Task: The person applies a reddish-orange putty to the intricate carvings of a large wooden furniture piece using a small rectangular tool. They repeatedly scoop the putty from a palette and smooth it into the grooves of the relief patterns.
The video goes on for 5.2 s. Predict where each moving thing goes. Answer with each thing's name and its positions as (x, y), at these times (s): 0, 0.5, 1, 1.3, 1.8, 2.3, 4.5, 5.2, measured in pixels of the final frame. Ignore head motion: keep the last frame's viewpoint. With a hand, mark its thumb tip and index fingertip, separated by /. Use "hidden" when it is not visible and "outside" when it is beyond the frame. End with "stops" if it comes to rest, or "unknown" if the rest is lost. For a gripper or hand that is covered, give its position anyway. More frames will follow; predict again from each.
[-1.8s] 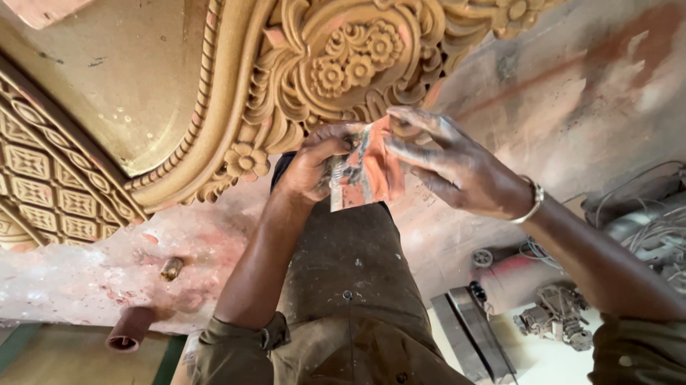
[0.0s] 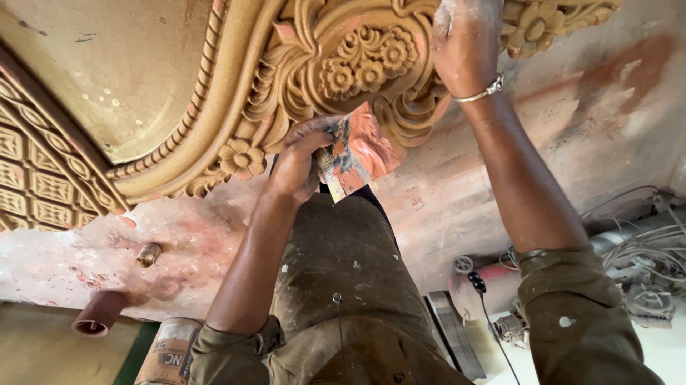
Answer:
small rectangular metal scraper with orange putty: (358, 152) (354, 141) (302, 107) (298, 105) (284, 102) (301, 88) (353, 114) (415, 123)
left hand: (329, 137)/(346, 123) (324, 125)/(342, 107) (268, 97)/(294, 71) (262, 93)/(285, 70) (249, 83)/(275, 70) (264, 68)/(292, 54) (326, 88)/(343, 72) (389, 98)/(409, 87)
right hand: (434, 21)/outside (412, 109)/(371, 118) outside outside outside outside outside outside

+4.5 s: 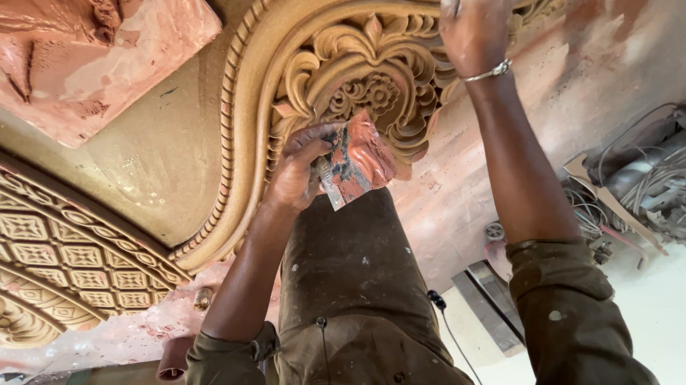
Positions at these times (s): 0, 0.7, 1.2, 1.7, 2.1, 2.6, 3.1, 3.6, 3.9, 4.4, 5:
small rectangular metal scraper with orange putty: (356, 159) (411, 152) (431, 146) (447, 139) (445, 135) (431, 160) (429, 167) (432, 184) (431, 196) (430, 199) (435, 193)
left hand: (328, 145)/(338, 127) (383, 138)/(398, 122) (403, 136)/(416, 119) (421, 127)/(434, 112) (419, 126)/(432, 108) (408, 152)/(418, 136) (406, 152)/(416, 139) (408, 172)/(419, 158) (410, 184)/(423, 173) (410, 186)/(424, 174) (414, 181)/(426, 170)
right hand: (452, 0)/(455, 2) outside/(529, 5) outside (518, 99)/(489, 109) (524, 79)/(515, 67) (450, 87)/(461, 48) (493, 148)/(469, 158) (486, 105)/(482, 76) (474, 112)/(473, 85) (461, 117)/(466, 87) (473, 112)/(484, 80)

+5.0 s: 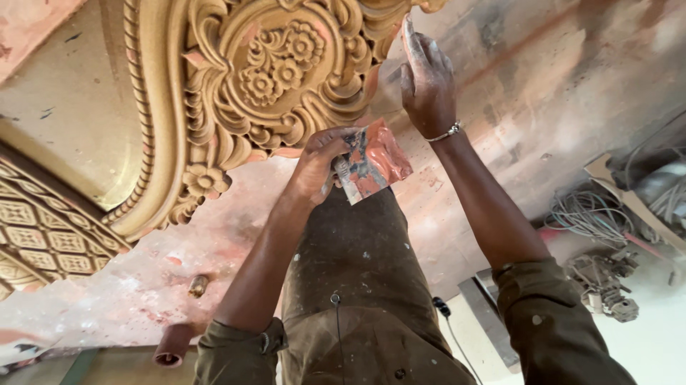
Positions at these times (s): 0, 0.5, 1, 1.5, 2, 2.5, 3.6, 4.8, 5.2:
small rectangular metal scraper with orange putty: (372, 160) (367, 158) (378, 129) (404, 114) (424, 108) (423, 103) (442, 101) (458, 95) (444, 84)
left hand: (347, 146)/(362, 134) (339, 144)/(355, 131) (351, 117)/(367, 101) (372, 110)/(386, 91) (393, 103)/(404, 87) (394, 99)/(407, 81) (412, 94)/(425, 78) (434, 79)/(452, 60) (417, 72)/(431, 50)
right hand: (407, 66)/(410, 23) (401, 71)/(397, 41) (453, 139)/(420, 117) outside outside outside outside (521, 66)/(503, 49) outside

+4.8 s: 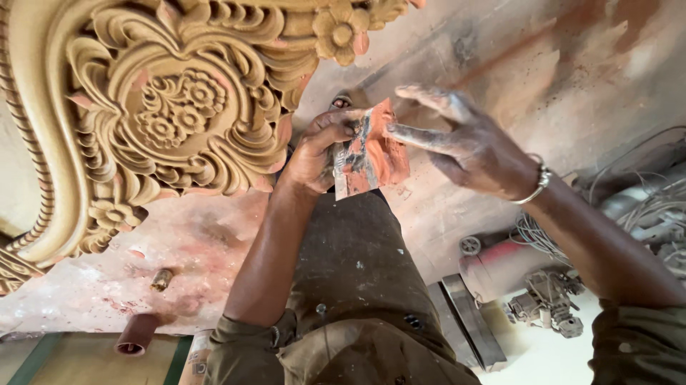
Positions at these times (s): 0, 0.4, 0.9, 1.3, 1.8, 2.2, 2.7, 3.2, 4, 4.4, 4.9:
small rectangular metal scraper with orange putty: (370, 151) (358, 138) (359, 151) (369, 143) (379, 123) (389, 123) (393, 115) (399, 107) (389, 26) outside outside
left hand: (346, 133)/(365, 115) (328, 124)/(346, 101) (334, 138)/(352, 119) (343, 128)/(360, 113) (351, 105)/(366, 87) (362, 107)/(382, 94) (366, 94)/(385, 84) (372, 82)/(393, 70) outside outside outside
right hand: (423, 136)/(389, 129) (439, 44)/(413, 3) (443, 48)/(427, 6) (429, 42)/outside (450, 108)/(427, 103) (470, 9)/outside (477, 13)/outside outside outside outside outside

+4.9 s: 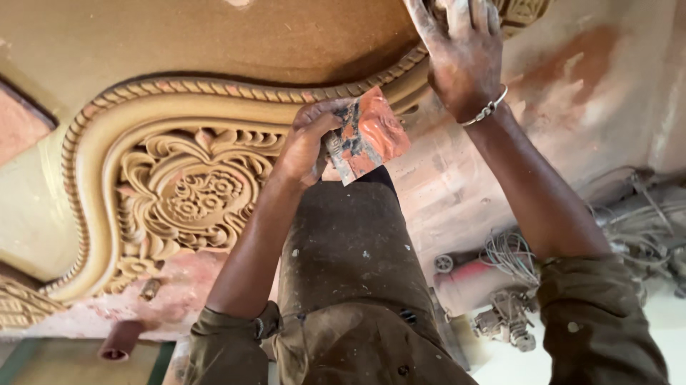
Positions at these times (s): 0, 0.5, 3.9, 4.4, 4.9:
small rectangular metal scraper with orange putty: (368, 136) (374, 96) outside outside outside
left hand: (338, 120)/(356, 106) (340, 85)/(362, 62) outside outside outside
right hand: (444, 35)/outside (459, 66)/(416, 72) unknown

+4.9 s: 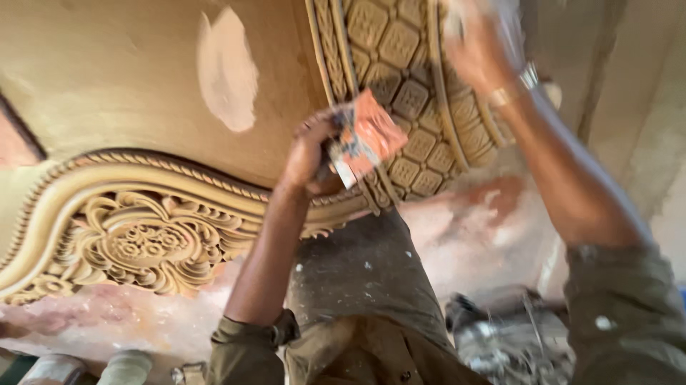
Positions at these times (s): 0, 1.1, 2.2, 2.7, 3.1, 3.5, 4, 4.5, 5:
small rectangular metal scraper with orange putty: (364, 138) (397, 282) (409, 317) (493, 265) (508, 270) (448, 208) (400, 65) (377, 14) (383, 32)
left hand: (339, 127)/(357, 111) (383, 267)/(404, 248) (402, 310)/(430, 293) (491, 250)/(504, 233) (484, 258)/(505, 245) (417, 200)/(435, 184) (355, 56)/(376, 27) outside (341, 16)/outside
right hand: (453, 44)/(423, 9) outside unknown

